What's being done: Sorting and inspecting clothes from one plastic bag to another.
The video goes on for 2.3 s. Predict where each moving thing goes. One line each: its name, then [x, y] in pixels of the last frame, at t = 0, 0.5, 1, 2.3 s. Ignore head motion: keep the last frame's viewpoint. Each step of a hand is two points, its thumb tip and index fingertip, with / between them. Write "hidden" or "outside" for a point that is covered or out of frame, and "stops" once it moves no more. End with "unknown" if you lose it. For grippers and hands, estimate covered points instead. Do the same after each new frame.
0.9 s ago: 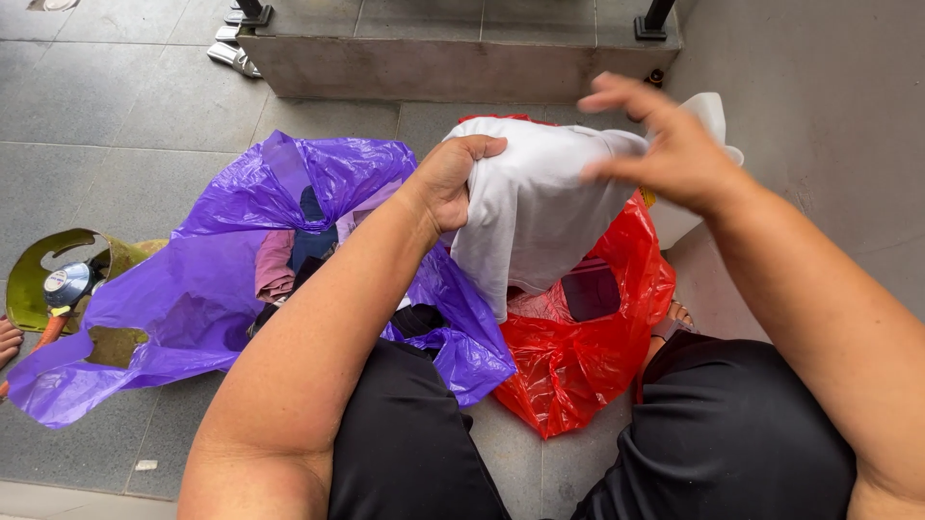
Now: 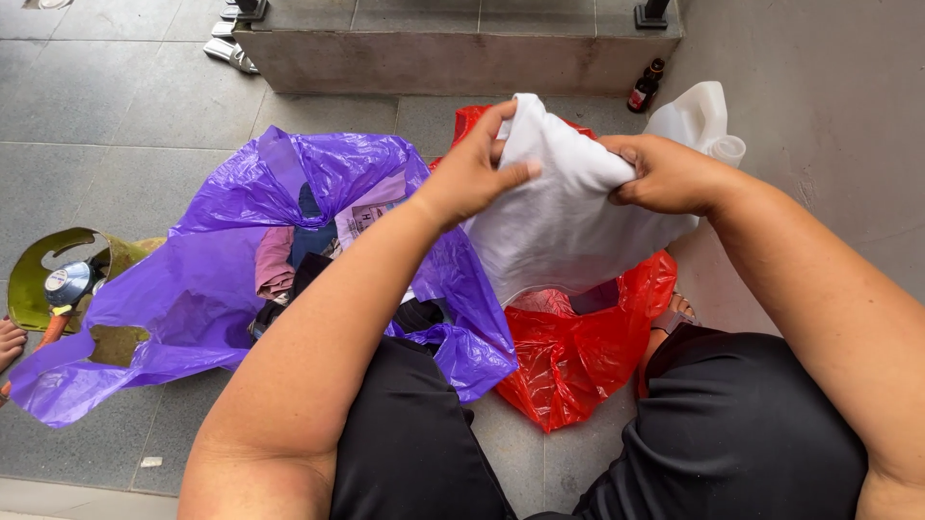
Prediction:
white printed shirt: [556, 202] [569, 210] [529, 187] [594, 162]
left hand: [526, 157]/[521, 108] [501, 127]/[497, 96] [547, 156]/[522, 149] [484, 129]/[467, 110]
right hand: [623, 201]/[588, 173] [626, 185]/[593, 157] [570, 244]/[528, 157] [651, 131]/[662, 102]

